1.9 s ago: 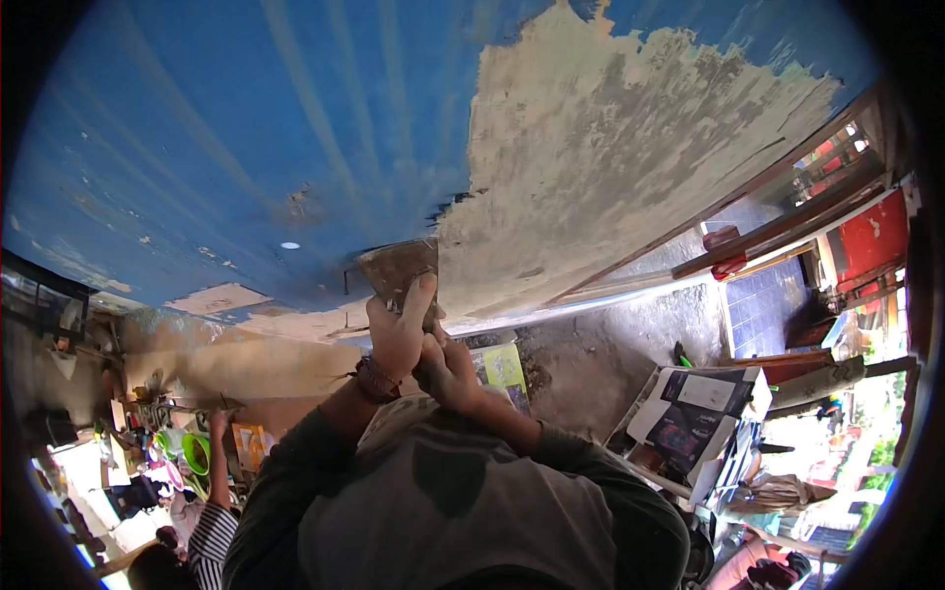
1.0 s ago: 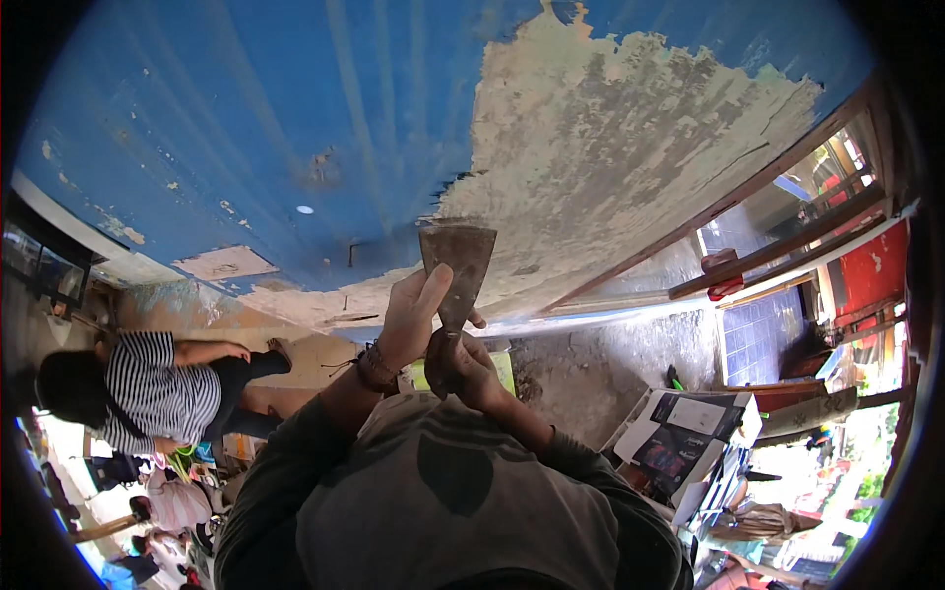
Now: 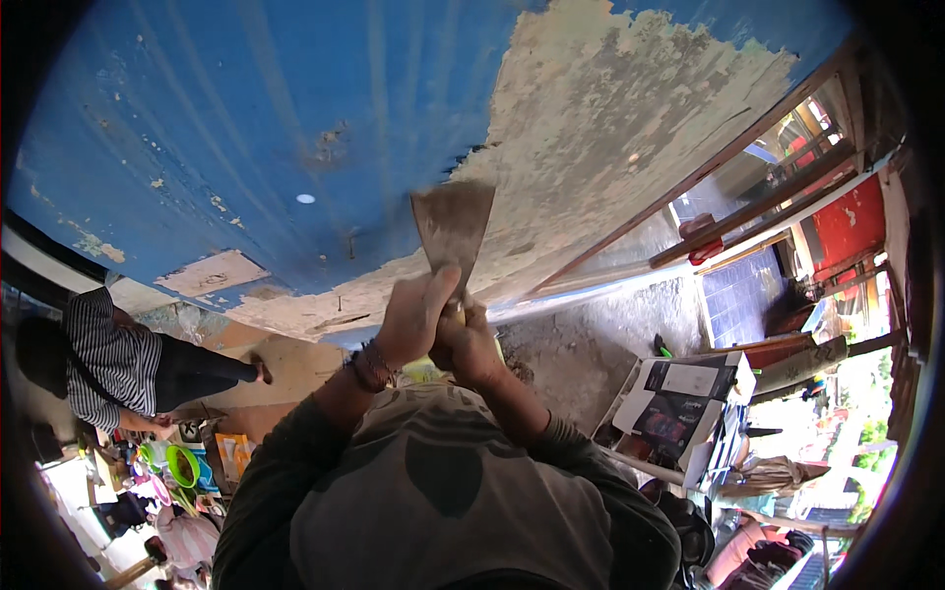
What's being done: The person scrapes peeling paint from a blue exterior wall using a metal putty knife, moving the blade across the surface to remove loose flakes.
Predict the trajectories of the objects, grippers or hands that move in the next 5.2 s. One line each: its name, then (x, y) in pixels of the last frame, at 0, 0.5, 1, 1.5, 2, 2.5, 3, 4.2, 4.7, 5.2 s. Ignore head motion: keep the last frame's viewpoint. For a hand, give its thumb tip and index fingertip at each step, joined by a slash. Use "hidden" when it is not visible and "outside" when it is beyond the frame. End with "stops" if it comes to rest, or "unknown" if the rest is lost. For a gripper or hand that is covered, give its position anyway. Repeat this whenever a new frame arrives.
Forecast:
metal putty knife: (452, 251) (452, 265) (452, 266) (416, 279) (472, 257) (467, 258) (475, 245) (481, 235) (492, 209) (429, 233)
left hand: (450, 270)/(460, 295) (455, 280)/(462, 314) (458, 283)/(461, 324) (436, 285)/(453, 305) (471, 250)/(492, 281) (468, 244)/(485, 276) (479, 234)/(489, 271) (494, 224)/(498, 250) (494, 204)/(502, 233) (435, 217)/(452, 240)
right hand: (431, 316)/(433, 304) (429, 331)/(434, 329) (437, 330)/(437, 338) (438, 351)/(428, 323) (471, 325)/(443, 320) (462, 307)/(448, 279) (467, 302)/(456, 272) (478, 300)/(457, 275) (481, 276)/(462, 245) (439, 294)/(419, 270)

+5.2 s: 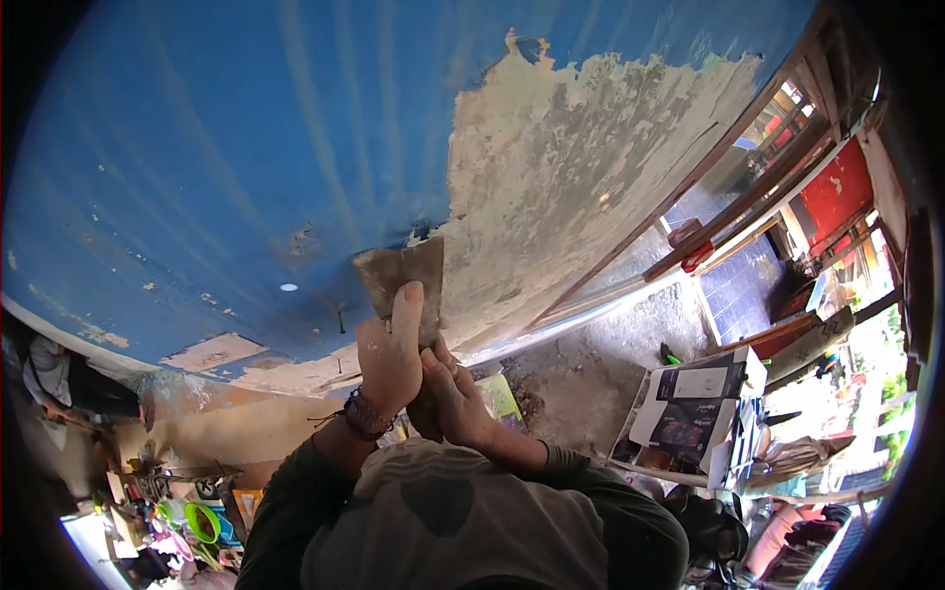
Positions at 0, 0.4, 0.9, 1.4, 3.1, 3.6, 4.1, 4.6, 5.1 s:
metal putty knife: (409, 298) (399, 283) (400, 288) (400, 280) (464, 231) (469, 242) (502, 202) (483, 236) (490, 188)
left hand: (411, 285)/(431, 303) (410, 280)/(422, 296) (417, 296)/(416, 270) (404, 271)/(420, 278) (470, 216)/(495, 260) (488, 220)/(497, 253) (504, 199)/(525, 229) (517, 229)/(517, 224) (507, 193)/(517, 211)
right hand: (427, 355)/(406, 332) (423, 348)/(399, 326) (430, 341)/(403, 320) (429, 339)/(409, 341) (488, 316)/(455, 295) (480, 331)/(478, 272) (495, 324)/(478, 307) (501, 322)/(464, 317) (497, 307)/(471, 289)

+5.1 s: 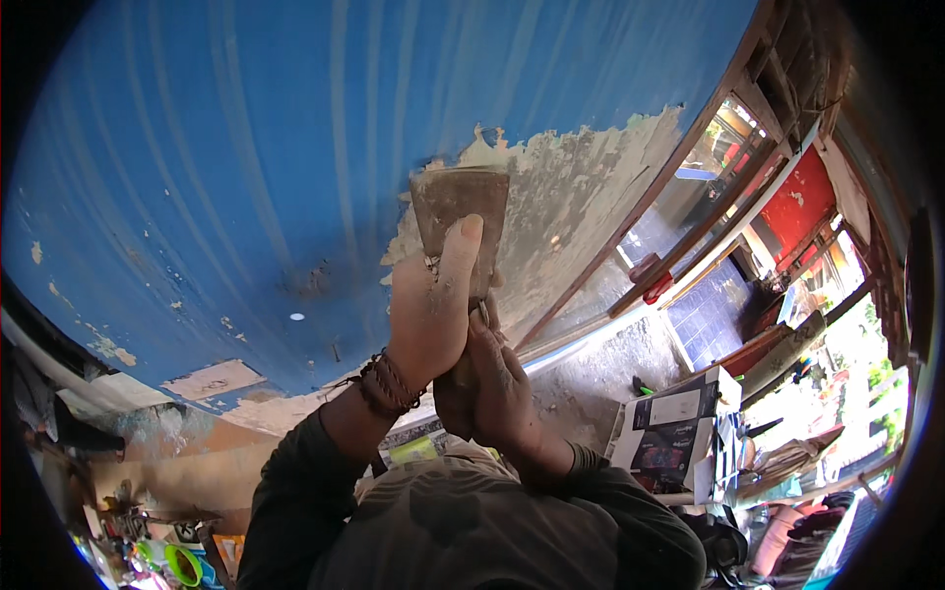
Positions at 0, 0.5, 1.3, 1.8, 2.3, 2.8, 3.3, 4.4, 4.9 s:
metal putty knife: (462, 239) (470, 276) (436, 281) (431, 293) (458, 246) (446, 269) (446, 255) (458, 243) (577, 267)
left hand: (476, 241)/(484, 255) (485, 261)/(486, 256) (440, 273)/(461, 309) (436, 267)/(455, 296) (457, 239)/(474, 277) (460, 242)/(478, 267) (446, 251)/(460, 265) (469, 224)/(483, 252) (491, 311)/(477, 322)
right hand: (471, 335)/(448, 324) (479, 345)/(455, 329) (456, 363)/(426, 353) (452, 359)/(425, 340) (466, 350)/(416, 340) (475, 326)/(441, 304) (457, 344)/(438, 327) (483, 309)/(448, 298) (568, 318)/(521, 347)

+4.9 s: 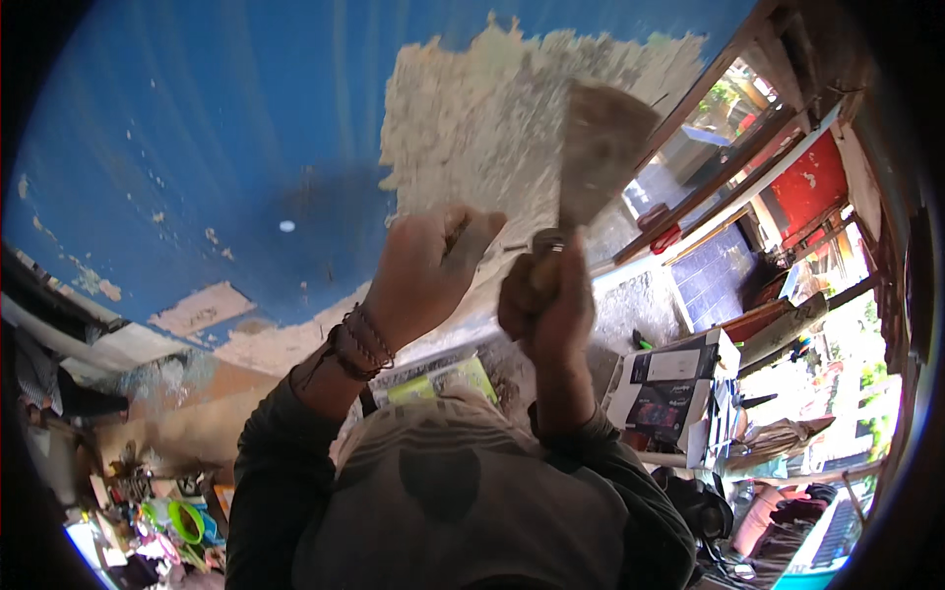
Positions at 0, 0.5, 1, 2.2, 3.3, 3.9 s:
metal putty knife: (589, 180) (545, 281) (508, 322) (456, 320) (424, 311) (423, 312)
left hand: (493, 222)/(478, 237) (416, 26)/outside (422, 247)/(433, 188) (449, 324)/(444, 326) (427, 293)/(443, 316) (426, 291)/(438, 314)
right hand: (579, 235)/(526, 265) (521, 320)/(521, 332) (500, 360)/(500, 354) (459, 362)/(458, 360) (411, 381)/(410, 345) (406, 371)/(412, 371)

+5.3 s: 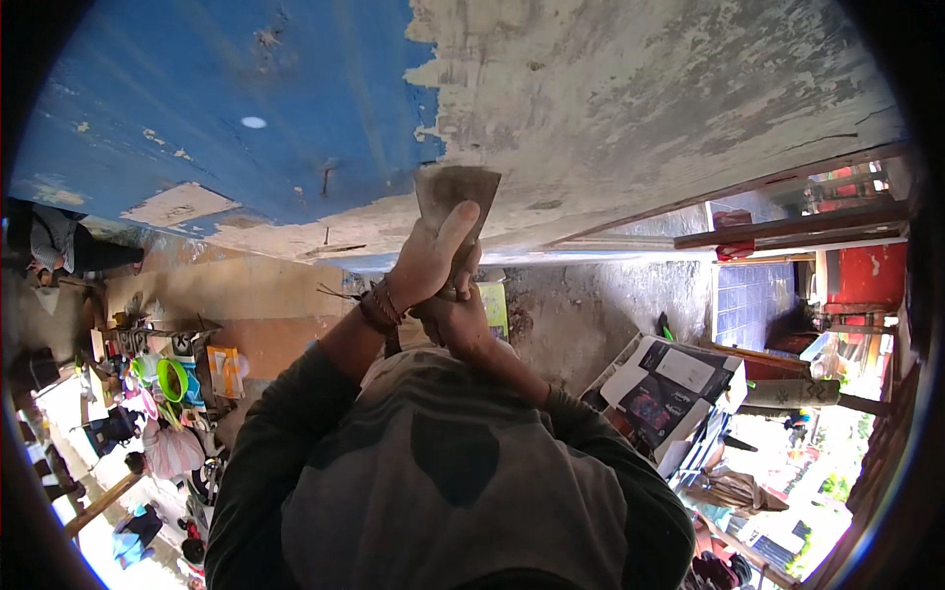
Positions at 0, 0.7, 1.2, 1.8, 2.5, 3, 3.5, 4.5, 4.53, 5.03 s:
metal putty knife: (458, 218) (458, 220) (470, 223) (467, 224) (483, 216) (464, 223) (462, 203) (461, 195) (459, 202) (468, 169)
left hand: (473, 202)/(473, 249) (473, 204)/(477, 242) (482, 203)/(479, 251) (486, 200)/(487, 245) (503, 191)/(499, 239) (493, 205)/(490, 251) (482, 185)/(484, 234) (480, 174)/(475, 230) (480, 179)/(476, 232) (494, 151)/(492, 206)
right hand: (416, 299)/(415, 300) (415, 302)/(422, 304) (430, 317)/(428, 309) (427, 300)/(425, 296) (430, 307)/(434, 302) (422, 307)/(427, 312) (408, 304)/(415, 292) (411, 305)/(416, 311) (411, 305)/(416, 312) (407, 290)/(414, 300)

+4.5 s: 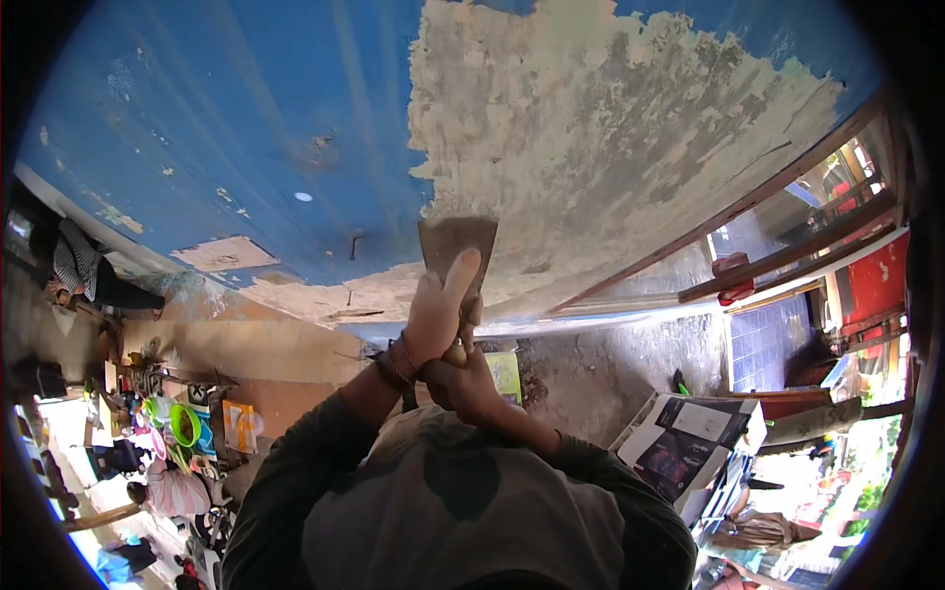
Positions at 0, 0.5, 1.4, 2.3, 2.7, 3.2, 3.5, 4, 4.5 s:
metal putty knife: (458, 267) (463, 238) (459, 247) (436, 250) (434, 255) (431, 259) (440, 258) (439, 235) (438, 233)
left hand: (472, 246)/(472, 291) (480, 222)/(482, 267) (481, 253)/(478, 299) (457, 257)/(454, 307) (458, 263)/(454, 315) (449, 259)/(462, 306) (456, 247)/(479, 290) (467, 236)/(475, 259) (465, 235)/(468, 261)
right hand: (420, 356)/(425, 363) (415, 341)/(422, 350) (435, 344)/(448, 349) (423, 351)/(407, 338) (418, 359)/(413, 354) (433, 342)/(432, 326) (485, 330)/(476, 346) (467, 314)/(441, 314) (458, 315)/(433, 328)

